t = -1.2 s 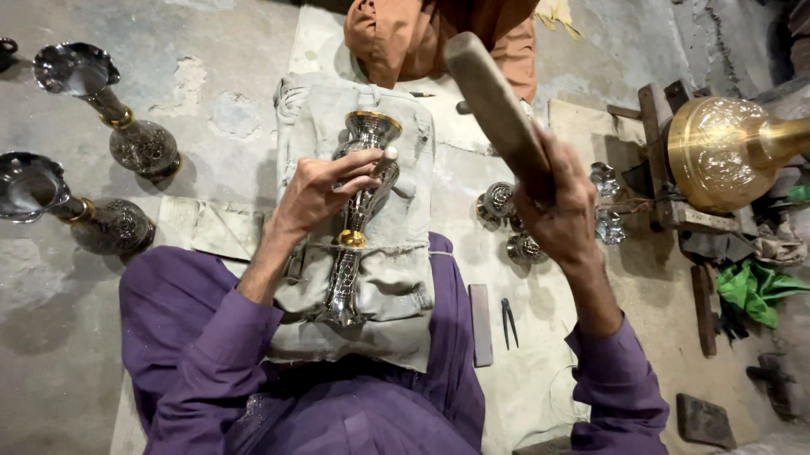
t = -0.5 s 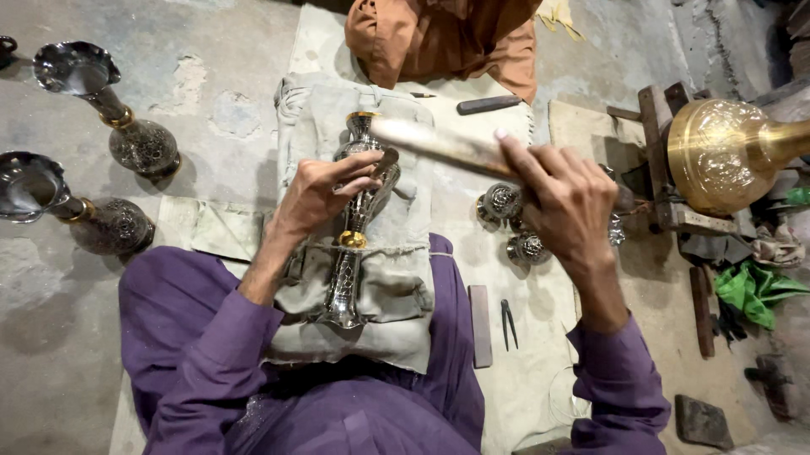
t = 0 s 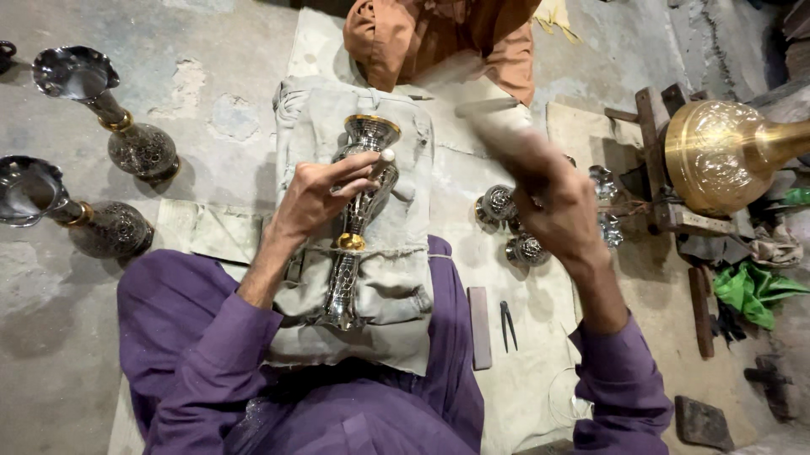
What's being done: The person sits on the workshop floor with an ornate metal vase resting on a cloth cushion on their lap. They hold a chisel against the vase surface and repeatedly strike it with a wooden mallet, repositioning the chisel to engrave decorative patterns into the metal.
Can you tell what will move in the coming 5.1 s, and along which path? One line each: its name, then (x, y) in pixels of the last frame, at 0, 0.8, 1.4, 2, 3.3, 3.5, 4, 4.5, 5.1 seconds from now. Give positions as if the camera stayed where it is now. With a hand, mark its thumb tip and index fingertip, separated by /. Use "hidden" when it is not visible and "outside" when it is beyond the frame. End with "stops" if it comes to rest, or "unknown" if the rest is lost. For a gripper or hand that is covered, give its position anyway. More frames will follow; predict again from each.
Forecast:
wooden mallet stick: (496, 126) (520, 120) (528, 111) (532, 126) (449, 141) (464, 137) (451, 171) (452, 159) (487, 228)
metal chisel: (382, 163) (380, 161) (381, 159) (379, 156) (369, 163) (370, 161) (368, 175) (370, 165) (384, 134)
left hand: (370, 185)/(375, 154) (370, 184)/(373, 150) (370, 183)/(375, 148) (370, 180)/(372, 145) (362, 181)/(366, 150) (361, 179)/(365, 148) (362, 180)/(361, 166) (363, 180)/(366, 154) (383, 160)/(382, 121)
right hand: (520, 181)/(510, 135) (514, 172)/(519, 125) (509, 168)/(504, 122) (510, 168)/(512, 135) (511, 175)/(488, 132) (519, 172)/(512, 121) (511, 186)/(485, 146) (500, 176)/(492, 140) (405, 252)/(412, 243)

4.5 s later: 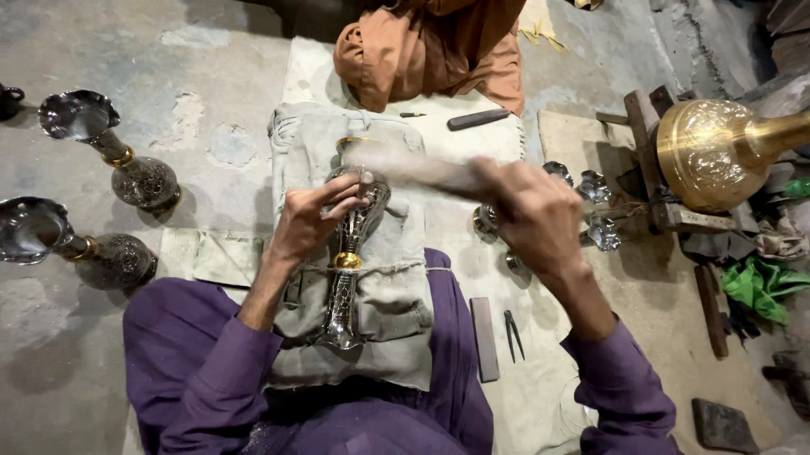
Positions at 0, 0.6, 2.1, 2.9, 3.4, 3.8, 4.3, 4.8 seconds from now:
wooden mallet stick: (440, 176) (482, 240) (485, 128) (472, 147) (466, 147) (514, 103) (466, 108) (440, 118)
metal chisel: (363, 186) (374, 155) (379, 158) (381, 159) (384, 160) stops
left hand: (356, 200)/(358, 175) (375, 180)/(371, 143) (377, 181)/(375, 144) (379, 179)/(379, 144) (382, 182)/(382, 144) stops
right hand: (488, 189)/(477, 155) (403, 268)/(409, 259) (533, 177)/(534, 128) (533, 174)/(516, 133) (515, 173)/(502, 140) (511, 162)/(515, 119) (492, 156)/(489, 118) (497, 159)/(484, 124)

